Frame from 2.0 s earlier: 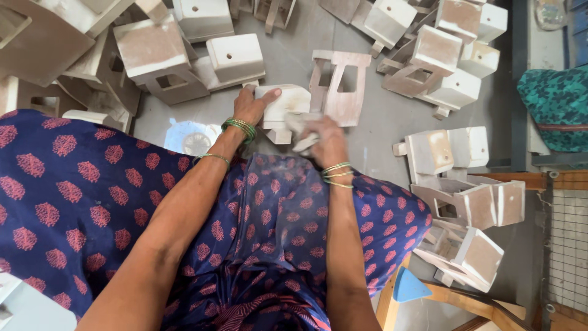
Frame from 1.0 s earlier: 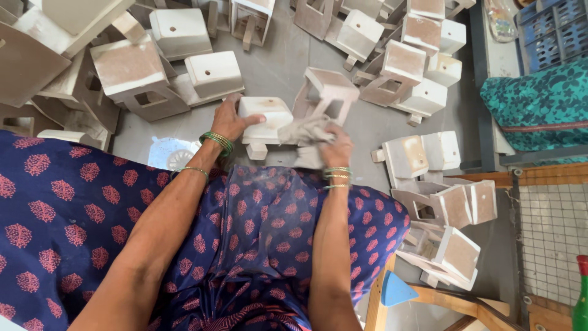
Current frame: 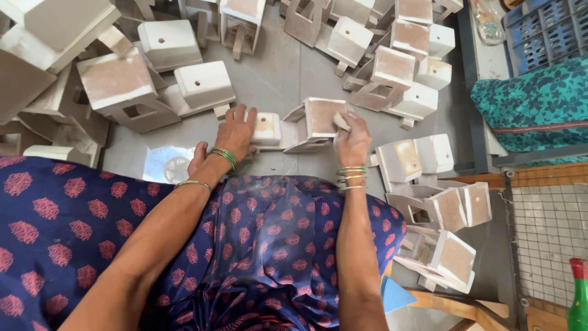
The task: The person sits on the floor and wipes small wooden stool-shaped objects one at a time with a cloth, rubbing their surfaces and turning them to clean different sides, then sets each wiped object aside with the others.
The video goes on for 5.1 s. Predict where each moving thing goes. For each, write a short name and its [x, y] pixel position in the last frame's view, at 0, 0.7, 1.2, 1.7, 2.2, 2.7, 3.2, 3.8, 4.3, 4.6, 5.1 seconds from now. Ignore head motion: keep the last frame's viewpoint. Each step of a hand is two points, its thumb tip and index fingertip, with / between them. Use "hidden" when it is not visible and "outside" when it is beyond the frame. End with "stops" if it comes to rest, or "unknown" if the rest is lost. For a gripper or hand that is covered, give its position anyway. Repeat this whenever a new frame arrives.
white and brown wooden toy body: [292, 127] [312, 80] [319, 71] [321, 66] [317, 59] stops
wooden toy body with tan hood: [416, 186] [416, 186] [416, 186] [419, 197] [405, 188] [353, 154] [321, 144] [312, 140] [303, 135] [300, 136] [288, 127]
off-white wiping cloth: [341, 122] [348, 145] [342, 147] [403, 157] [357, 156] [301, 137] [330, 115] [335, 116] [319, 115] [332, 111] [349, 126]
left hand: [253, 150]/[252, 111] [273, 102]/[271, 66] [277, 79]/[286, 42] [271, 76]/[285, 32] [250, 175]/[255, 169] [264, 223]/[268, 218] [265, 179]/[268, 173] [280, 143]/[289, 116] [270, 147]/[277, 117] [269, 144]/[277, 117] [265, 140]/[266, 94]
right hand: [344, 129]/[343, 115] [360, 142]/[365, 131] [348, 145]/[352, 133] [392, 160]/[412, 155] [358, 166]/[372, 142] [311, 146]/[305, 123] [337, 128]/[328, 108] [330, 126]/[340, 110] [314, 129]/[318, 109] [342, 121]/[353, 105] [367, 122]/[374, 119]

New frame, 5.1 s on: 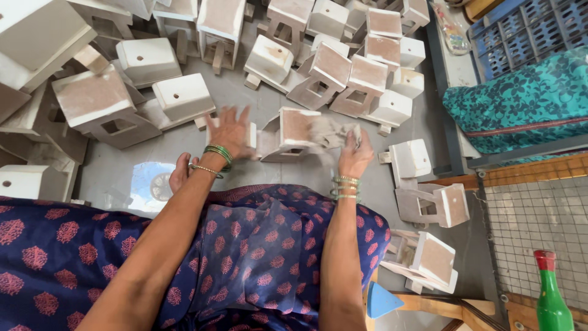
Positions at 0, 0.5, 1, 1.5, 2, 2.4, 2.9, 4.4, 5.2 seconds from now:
wooden toy body with tan hood: [270, 138] [262, 138] [264, 137] [263, 136] [263, 136] [263, 136] [263, 136] [273, 124] [273, 118]
off-white wiping cloth: [332, 135] [327, 153] [328, 157] [312, 165] [312, 163] [312, 161] [312, 160] [324, 139] [301, 136]
left hand: [250, 152]/[249, 107] [294, 156]/[296, 110] [296, 156]/[296, 108] [296, 155]/[296, 106] [294, 160]/[295, 110] [294, 160]/[295, 110] [294, 158]/[295, 107] [264, 153]/[250, 98] [245, 134]/[249, 103]
right hand: [349, 131]/[355, 127] [327, 147]/[324, 150] [323, 147]/[319, 147] [310, 155]/[306, 143] [306, 130]/[307, 126] [303, 135]/[304, 134] [318, 142]/[318, 131] [316, 134]/[345, 128] [300, 137]/[307, 122]

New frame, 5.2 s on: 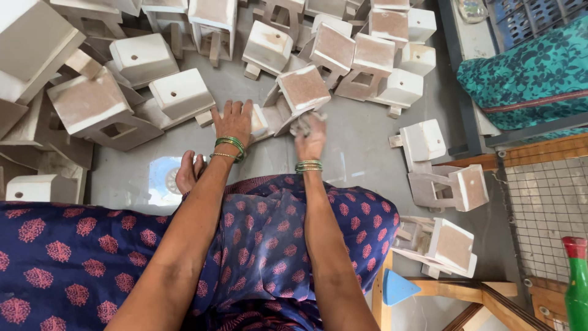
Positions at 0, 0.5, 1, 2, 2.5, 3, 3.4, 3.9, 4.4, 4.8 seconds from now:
wooden toy body with tan hood: [276, 109] [276, 111] [277, 109] [291, 113] [300, 117] stops
off-white wiping cloth: [307, 125] [308, 126] [278, 143] [265, 160] [278, 129] [279, 128] [296, 146] [294, 141] [284, 154] [286, 156]
left hand: [250, 127]/[251, 95] [254, 135]/[251, 103] [246, 120]/[252, 100] [254, 145]/[254, 108] [268, 145]/[256, 118] [268, 146]/[257, 117] [269, 150]/[256, 118] stops
right hand: [306, 125]/[312, 110] [304, 128]/[300, 113] [275, 138]/[281, 129] [269, 154]/[271, 141] [266, 148]/[252, 128] [268, 145]/[252, 123] [295, 146]/[305, 135] [286, 114]/[289, 113] [292, 110]/[294, 108] [290, 109]/[293, 109]

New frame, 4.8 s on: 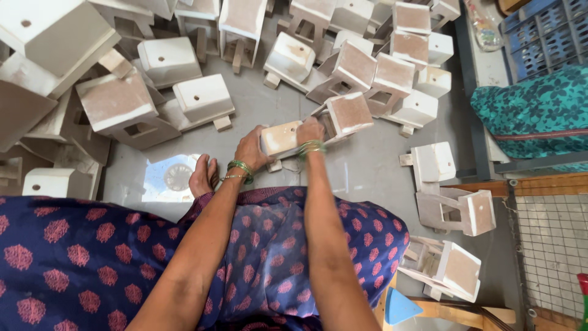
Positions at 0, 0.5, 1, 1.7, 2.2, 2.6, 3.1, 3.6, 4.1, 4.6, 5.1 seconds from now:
off-white wiping cloth: [294, 164] [295, 162] [311, 132] [320, 121] [313, 126] [306, 160] [305, 164] [321, 139] [296, 141] [310, 134] [292, 154]
left hand: [278, 159]/[269, 126] [277, 160]/[268, 127] [278, 159]/[268, 125] [279, 159]/[269, 126] [280, 160]/[270, 126] [280, 166]/[268, 138] [285, 166]/[264, 137] [287, 154]/[268, 134] [283, 138]/[273, 127] stops
right hand: [303, 118]/[305, 118] [305, 122]/[300, 117] [284, 114]/[309, 110] [299, 116]/[313, 116] [298, 111]/[302, 118] [310, 121]/[310, 125] [311, 126]/[310, 127] [342, 122]/[343, 116] [294, 151]/[297, 148] [307, 149]/[310, 147] [288, 164]/[290, 159]

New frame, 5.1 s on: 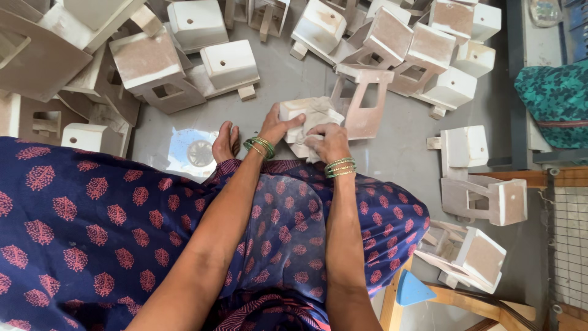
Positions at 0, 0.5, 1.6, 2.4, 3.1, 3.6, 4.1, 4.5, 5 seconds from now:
wooden toy body with tan hood: [334, 110] [332, 111] [339, 105] [330, 113] [332, 133] [325, 132] stops
off-white wiping cloth: [313, 131] [338, 126] [314, 141] [334, 134] [316, 125] [312, 131] [331, 118] [328, 123] [301, 122]
left hand: [309, 113]/[294, 104] [306, 114]/[293, 103] [305, 124]/[299, 82] [308, 122]/[284, 64] [295, 141]/[297, 80] [285, 135]/[287, 85] [290, 145]/[284, 86] [293, 144]/[288, 86] [294, 142]/[286, 84]
right hand: [308, 141]/[310, 136] [338, 134]/[343, 129] [317, 130]/[325, 132] [353, 127]/[369, 110] [323, 125]/[317, 112] [324, 122]/[320, 108] [338, 122]/[335, 110] [340, 125]/[334, 110] [304, 126]/[303, 109]

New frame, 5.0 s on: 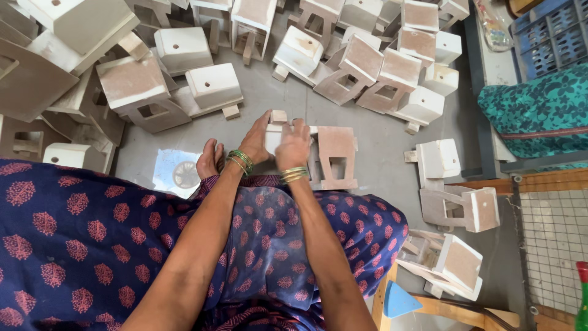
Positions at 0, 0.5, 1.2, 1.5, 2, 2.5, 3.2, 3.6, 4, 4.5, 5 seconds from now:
wooden toy body with tan hood: [311, 150] [312, 150] [308, 147] [309, 115] [308, 117] [305, 117] [314, 119] [323, 133] [332, 135] stops
off-white wiping cloth: [287, 140] [285, 157] [322, 160] [332, 137] [334, 140] [337, 113] [328, 133] [308, 121] [315, 182] [288, 154] [300, 132]
left hand: [279, 159]/[271, 104] [282, 158]/[273, 104] [283, 133]/[274, 135] [279, 130]/[271, 100] [274, 139]/[271, 96] [272, 138]/[270, 96] [282, 139]/[274, 93] [289, 142]/[289, 104] [297, 148]/[302, 109] [297, 146]/[295, 112] [288, 148]/[295, 112]
right hand: [289, 143]/[288, 127] [289, 145]/[288, 126] [341, 143]/[346, 135] [360, 130]/[370, 117] [349, 122]/[350, 103] [332, 118]/[331, 101] [340, 112]/[335, 93] [317, 149]/[303, 121] [334, 169]/[336, 149] [292, 152]/[295, 136] [312, 108]/[320, 88]

